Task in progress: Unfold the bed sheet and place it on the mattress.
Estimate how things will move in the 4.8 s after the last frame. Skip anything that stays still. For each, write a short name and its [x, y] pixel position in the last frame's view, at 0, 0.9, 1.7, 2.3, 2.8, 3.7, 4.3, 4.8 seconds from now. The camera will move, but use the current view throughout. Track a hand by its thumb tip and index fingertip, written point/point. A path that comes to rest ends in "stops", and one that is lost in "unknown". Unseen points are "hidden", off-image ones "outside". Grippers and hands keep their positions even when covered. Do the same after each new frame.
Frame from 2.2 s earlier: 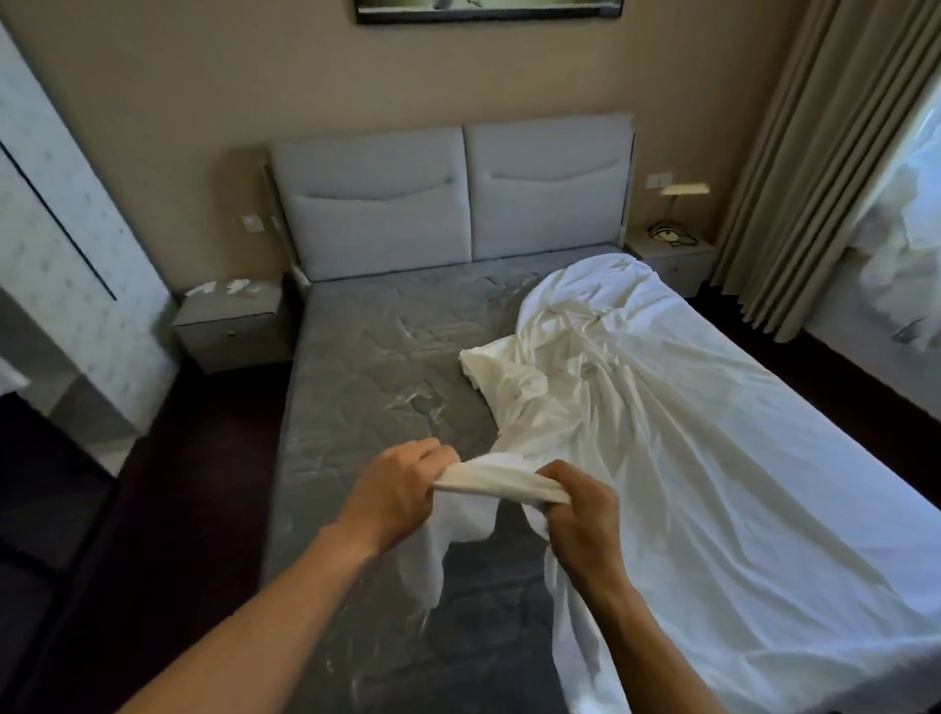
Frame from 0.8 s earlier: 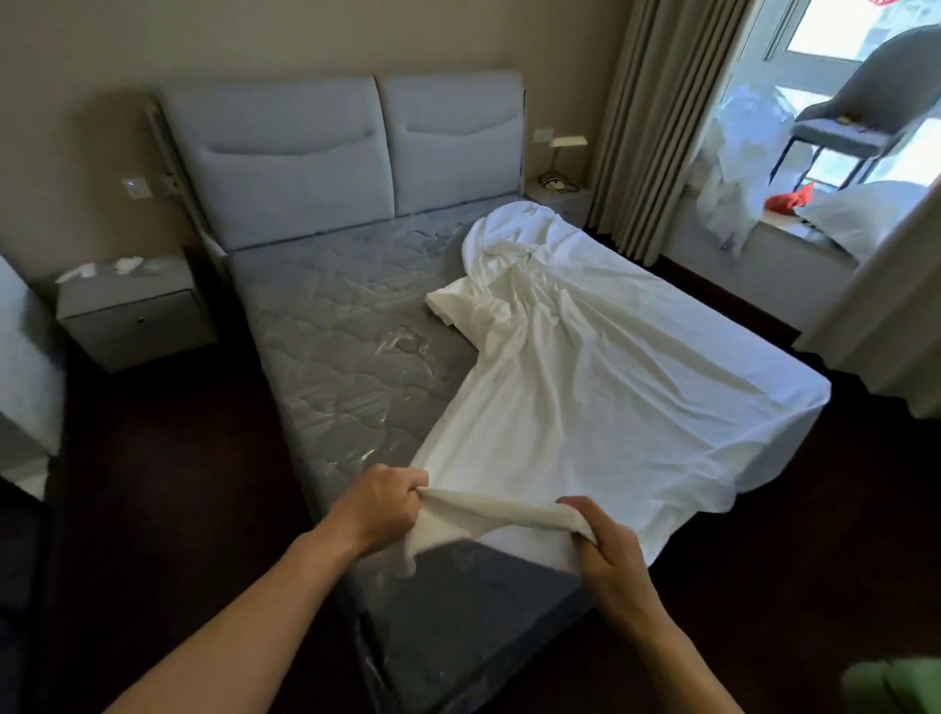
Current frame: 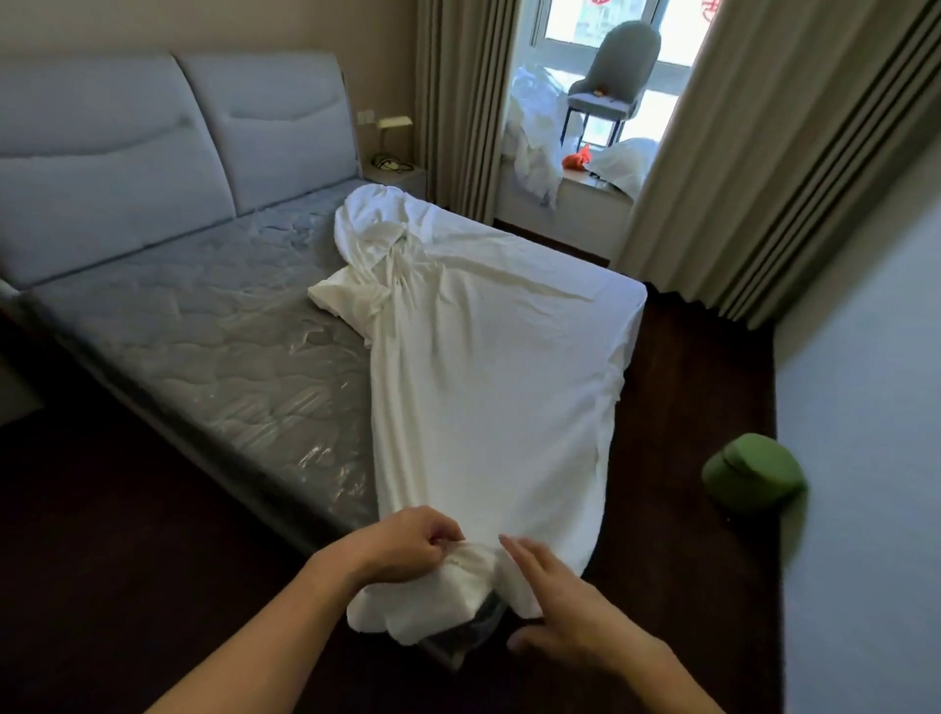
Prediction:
white bed sheet: [485, 368] [469, 347] [421, 342] [423, 336] [416, 325] [391, 261] [278, 259] [253, 251]
left hand: [441, 546]/[465, 558] [443, 492]/[439, 501] [450, 514]/[472, 502] [409, 460]/[415, 465] [413, 462]/[427, 464] [413, 382]/[418, 377] [301, 377]/[308, 377] [247, 351]/[237, 360]
right hand: [509, 640]/[495, 546] [695, 583]/[674, 582] [455, 534]/[448, 555] outside [412, 479]/[434, 446] [522, 405]/[507, 387] [283, 406]/[322, 372] [296, 441]/[321, 401]

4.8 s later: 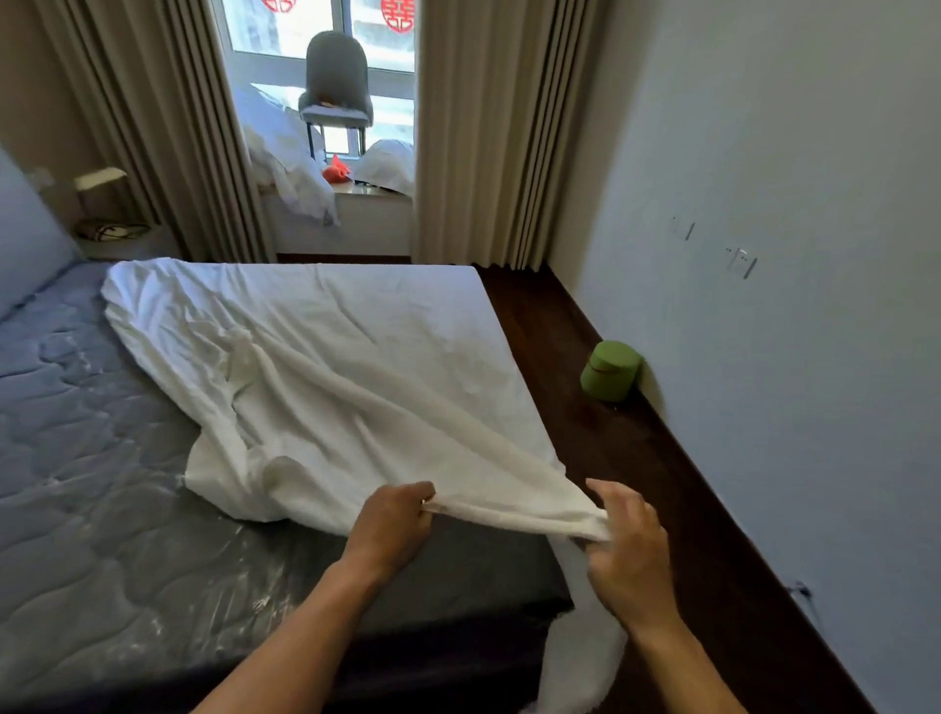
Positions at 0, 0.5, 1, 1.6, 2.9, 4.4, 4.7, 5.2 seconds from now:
white bed sheet: [353, 397] [318, 352] [218, 368] [117, 392] [186, 354] outside outside outside
left hand: [426, 504]/[427, 518] [349, 453]/[356, 454] [273, 455]/[254, 462] [249, 525]/[260, 463] [122, 403]/[128, 393] outside outside outside
right hand: [583, 537]/[586, 487] [506, 433]/[491, 402] [265, 462]/[260, 449] [259, 484]/[239, 464] [116, 414]/[102, 380] outside outside outside

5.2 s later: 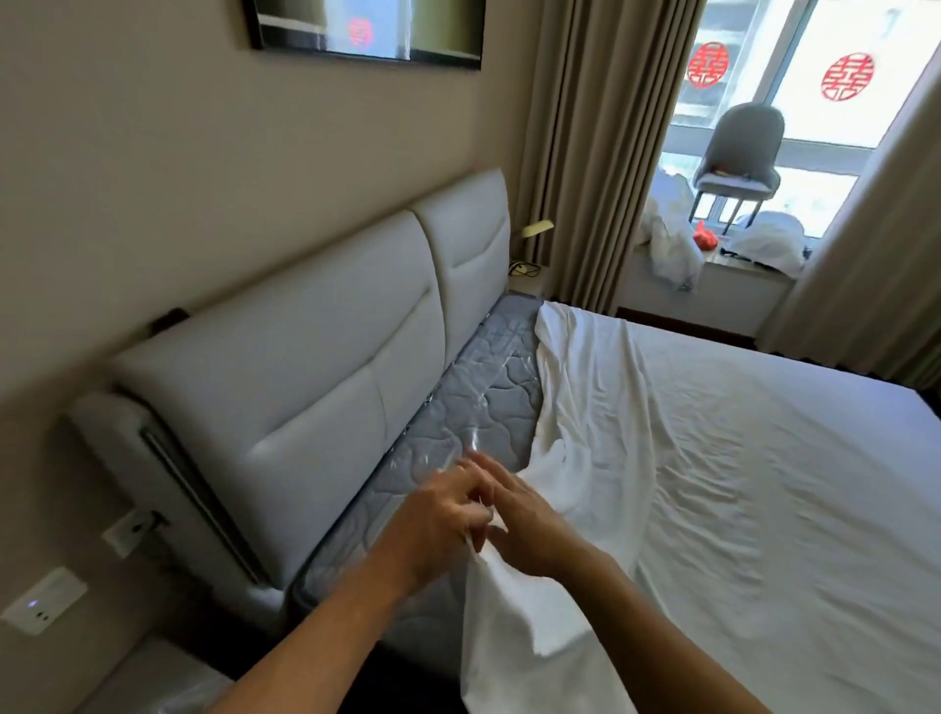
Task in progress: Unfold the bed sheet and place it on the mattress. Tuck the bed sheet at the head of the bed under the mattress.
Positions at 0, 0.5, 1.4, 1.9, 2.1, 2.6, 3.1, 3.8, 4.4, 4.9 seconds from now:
white bed sheet: [720, 508] [554, 482] [430, 425] [400, 415] [392, 416] [410, 436] [450, 447] [447, 458] [401, 485] [413, 482]
left hand: [493, 522]/[482, 529] [265, 481]/[305, 508] [127, 537]/[163, 506] [215, 511]/[217, 485] [234, 494]/[238, 486] [199, 542]/[199, 544] [242, 556]/[237, 572] [278, 586]/[271, 592] [266, 600]/[268, 604] [328, 574]/[315, 561]
right hand: [477, 523]/[453, 473] [338, 517]/[335, 516] [295, 477]/[289, 471] [245, 464]/[244, 467] [226, 480]/[226, 481] [268, 478]/[279, 483] [283, 515]/[279, 508] [325, 538]/[316, 521] [321, 561]/[309, 554] [327, 554]/[325, 547]

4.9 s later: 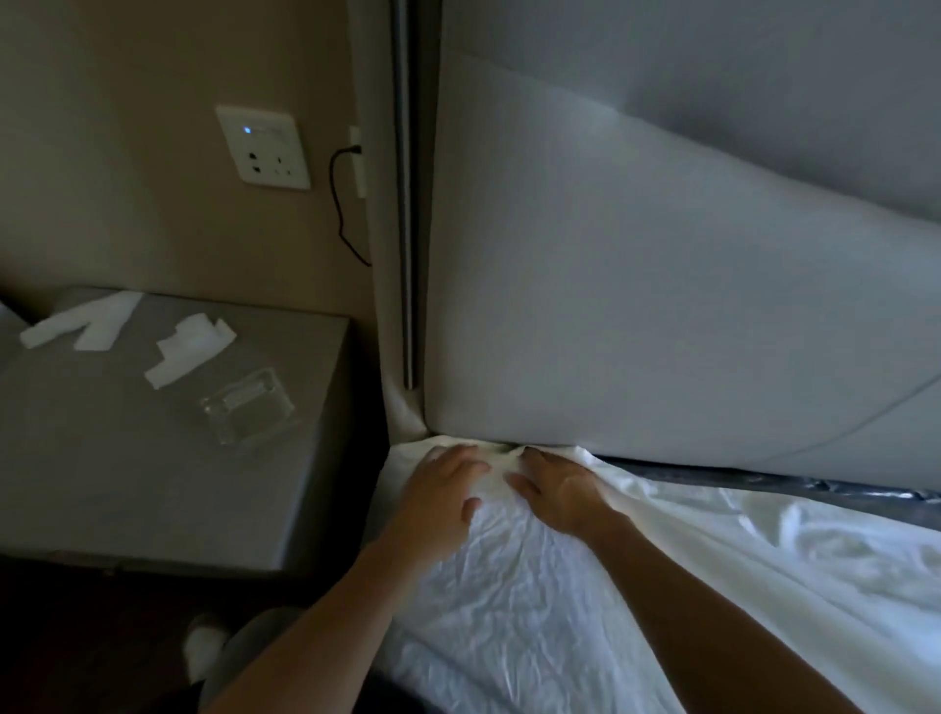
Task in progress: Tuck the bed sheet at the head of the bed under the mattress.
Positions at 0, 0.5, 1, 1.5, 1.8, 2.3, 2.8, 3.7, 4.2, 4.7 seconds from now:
white bed sheet: [750, 596] [737, 557] [838, 615] [880, 626] [866, 606] [882, 608] [891, 628] [867, 608] [863, 593] [807, 621]
left hand: [479, 499]/[489, 462] [491, 451]/[474, 443] [576, 507]/[574, 451] [568, 533]/[573, 452] [564, 544]/[567, 448] [565, 551]/[527, 440] [609, 544]/[584, 446] [595, 535]/[555, 450] [572, 500]/[503, 429] [656, 515]/[660, 471]
right hand: [511, 475]/[523, 461] [481, 445]/[489, 443] [682, 480]/[672, 468] [676, 503]/[675, 485] [637, 473]/[646, 477] [656, 511]/[654, 480] [674, 543]/[669, 508] [653, 482]/[654, 462] [688, 497]/[684, 471] [734, 498]/[727, 467]

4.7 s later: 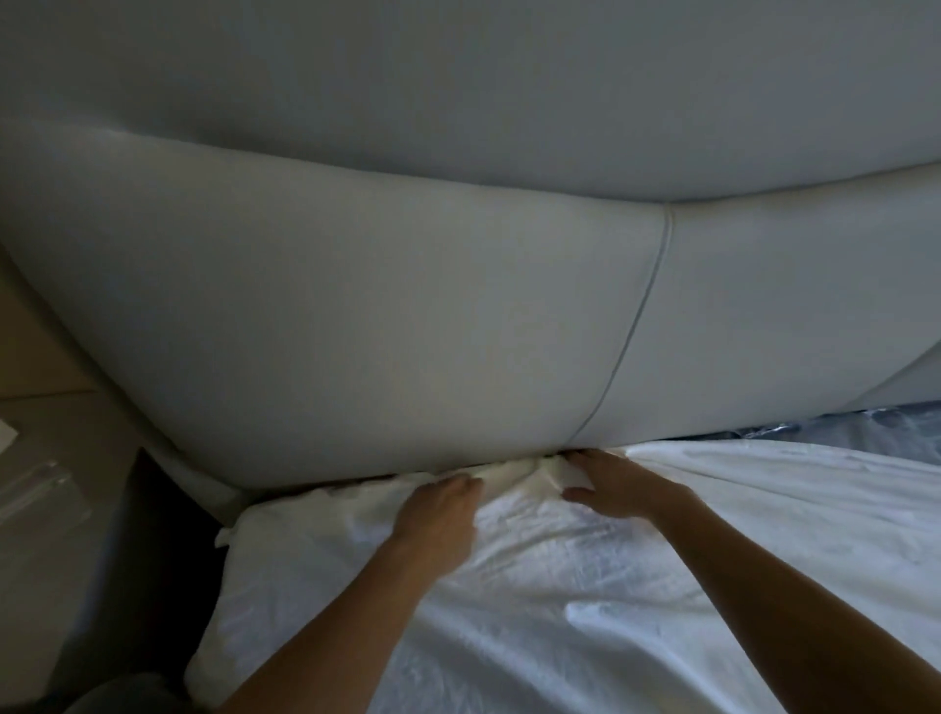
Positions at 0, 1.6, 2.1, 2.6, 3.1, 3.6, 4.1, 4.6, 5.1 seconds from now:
white bed sheet: [632, 589] [663, 578] [632, 586] [485, 640] outside hidden outside stops
left hand: [476, 520]/[480, 473] [542, 604]/[539, 492] [358, 590]/[326, 502] [241, 553]/[249, 537] [200, 657]/[232, 554] unknown

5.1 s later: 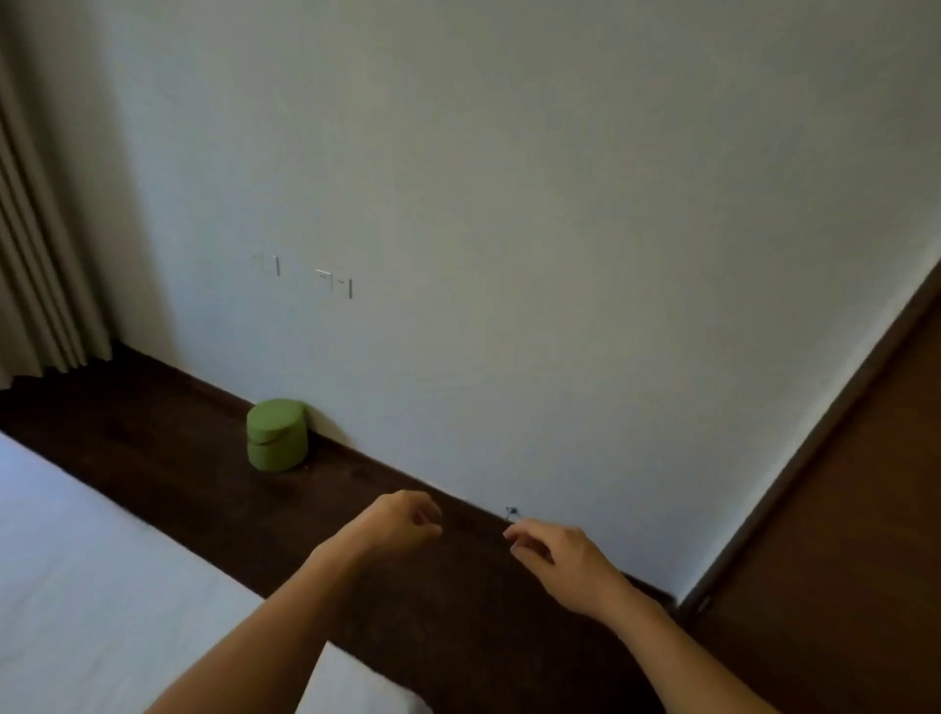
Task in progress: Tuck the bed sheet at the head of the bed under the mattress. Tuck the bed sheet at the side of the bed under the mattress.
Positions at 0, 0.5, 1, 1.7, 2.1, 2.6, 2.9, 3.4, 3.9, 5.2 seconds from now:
left hand: [437, 536]/[441, 526] [452, 387]/[453, 384] [348, 346]/[349, 342] [198, 275]/[199, 269] [80, 246]/[80, 245] outside outside outside outside unknown
right hand: [514, 551]/[502, 541] [481, 380]/[473, 379] [362, 333]/[353, 335] [202, 271]/[195, 271] [90, 241]/[83, 244] outside outside outside outside unknown

